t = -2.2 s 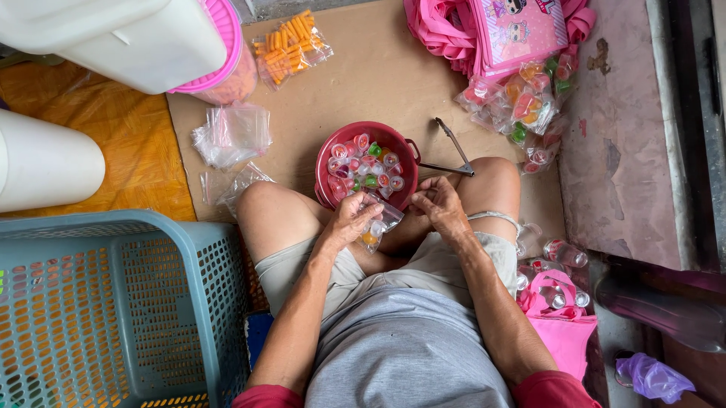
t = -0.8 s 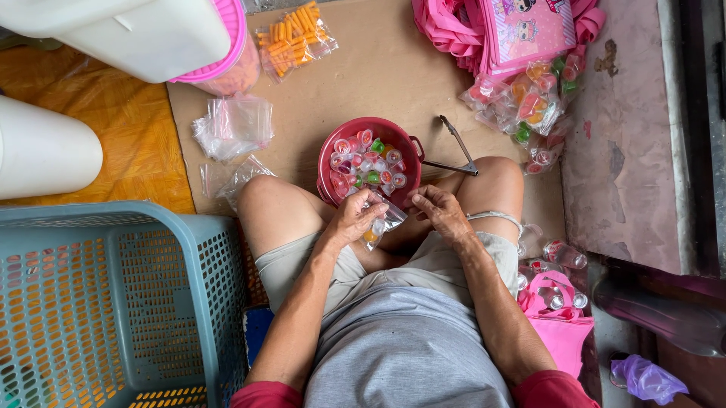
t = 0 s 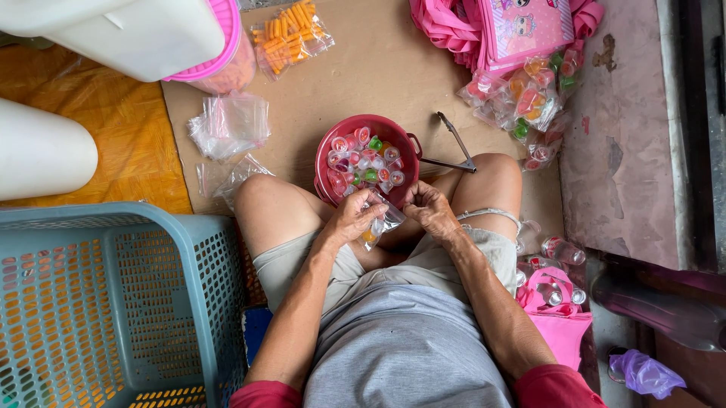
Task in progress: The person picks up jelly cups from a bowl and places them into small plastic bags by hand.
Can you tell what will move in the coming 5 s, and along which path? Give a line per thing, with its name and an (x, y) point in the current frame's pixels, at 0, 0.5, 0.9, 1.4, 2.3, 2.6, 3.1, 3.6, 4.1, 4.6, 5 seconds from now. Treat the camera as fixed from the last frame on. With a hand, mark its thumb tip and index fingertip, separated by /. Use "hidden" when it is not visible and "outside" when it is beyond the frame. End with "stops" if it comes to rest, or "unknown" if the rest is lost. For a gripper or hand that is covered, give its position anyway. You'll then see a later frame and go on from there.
left hand: (388, 207)/(385, 209) (388, 207)/(384, 209) (388, 208)/(386, 209) (388, 203)/(386, 205) (389, 201)/(385, 207) (386, 200)/(383, 204) (380, 197)/(381, 194) (379, 199)/(381, 187) (384, 203)/(377, 188) (383, 204)/(371, 188) (378, 200)/(372, 194)
right hand: (405, 209)/(403, 201) (407, 207)/(405, 199) (415, 202)/(416, 192) (556, 205)/(550, 200) (380, 205)/(376, 197) (387, 203)/(386, 200) (384, 208)/(387, 204) (384, 201)/(390, 196) (372, 216)/(381, 199) (368, 220)/(376, 206) (366, 216)/(372, 207)

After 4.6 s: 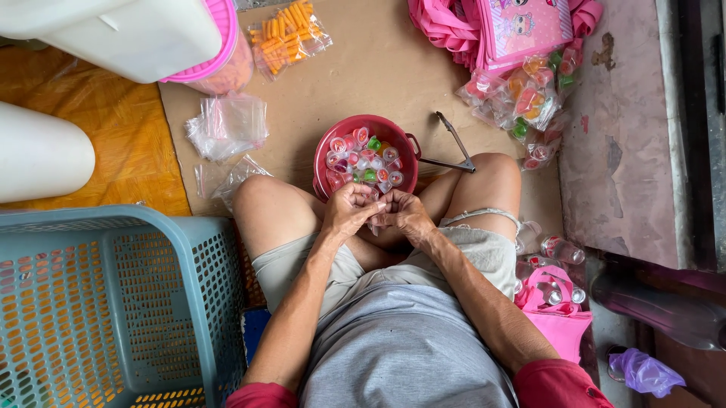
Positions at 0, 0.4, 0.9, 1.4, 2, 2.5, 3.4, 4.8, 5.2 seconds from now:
left hand: (382, 205)/(370, 190) (376, 201)/(370, 196) (381, 204)/(369, 199) (391, 228)/(384, 215) (392, 229)/(386, 222) (391, 230)/(385, 219) (391, 227)/(385, 213) (388, 216)/(387, 212) (393, 208)/(390, 214)
right hand: (367, 222)/(375, 207) (365, 218)/(371, 209) (379, 207)/(378, 206) (389, 204)/(388, 201) (402, 224)/(388, 224) (402, 208)/(400, 206) (496, 231)/(501, 226) (388, 218)/(385, 195) (391, 221)/(390, 202)

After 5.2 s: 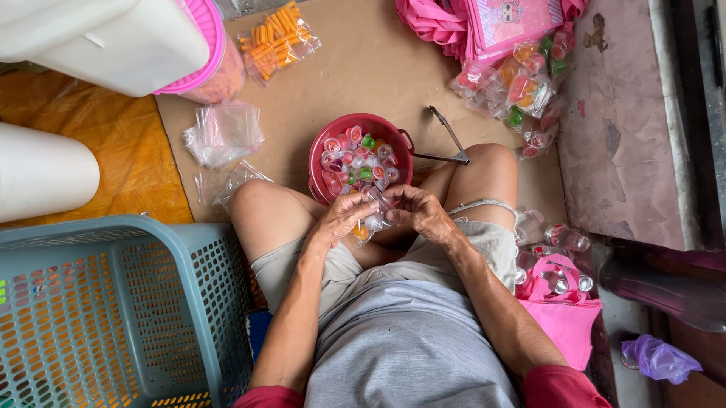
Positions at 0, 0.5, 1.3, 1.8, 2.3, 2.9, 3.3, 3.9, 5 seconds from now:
left hand: (384, 203)/(382, 210) (381, 196)/(375, 212) (384, 204)/(378, 214) (382, 199)/(375, 210) (380, 195)/(375, 207) (370, 194)/(374, 197) (372, 196)/(371, 190) (379, 200)/(377, 196) (376, 197)/(377, 200)
right hand: (384, 216)/(382, 197) (390, 230)/(385, 218) (404, 217)/(403, 213) (417, 206)/(419, 204) (458, 202)/(459, 200) (628, 293)/(627, 290) (644, 349)/(654, 380) (524, 246)/(532, 222) (388, 192)/(395, 182)

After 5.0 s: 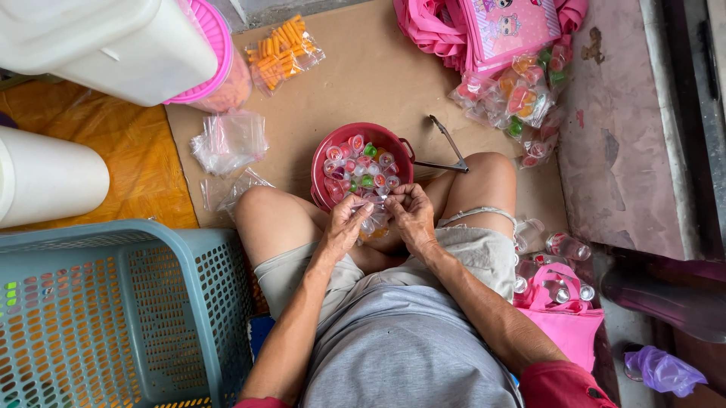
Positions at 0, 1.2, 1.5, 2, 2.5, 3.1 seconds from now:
small clear plastic bag of jelly cups: (377, 219) (377, 222) (374, 222) (377, 218) (383, 214) (369, 196)
left hand: (375, 205)/(376, 207) (369, 206)/(371, 209) (376, 206)/(373, 203) (368, 211)/(369, 209) (366, 206)/(367, 207) (384, 207)/(371, 185)
right hand: (387, 200)/(394, 191) (378, 203)/(389, 190) (377, 202)/(389, 191) (385, 199)/(398, 190) (398, 194)/(411, 189) (375, 206)/(388, 187)

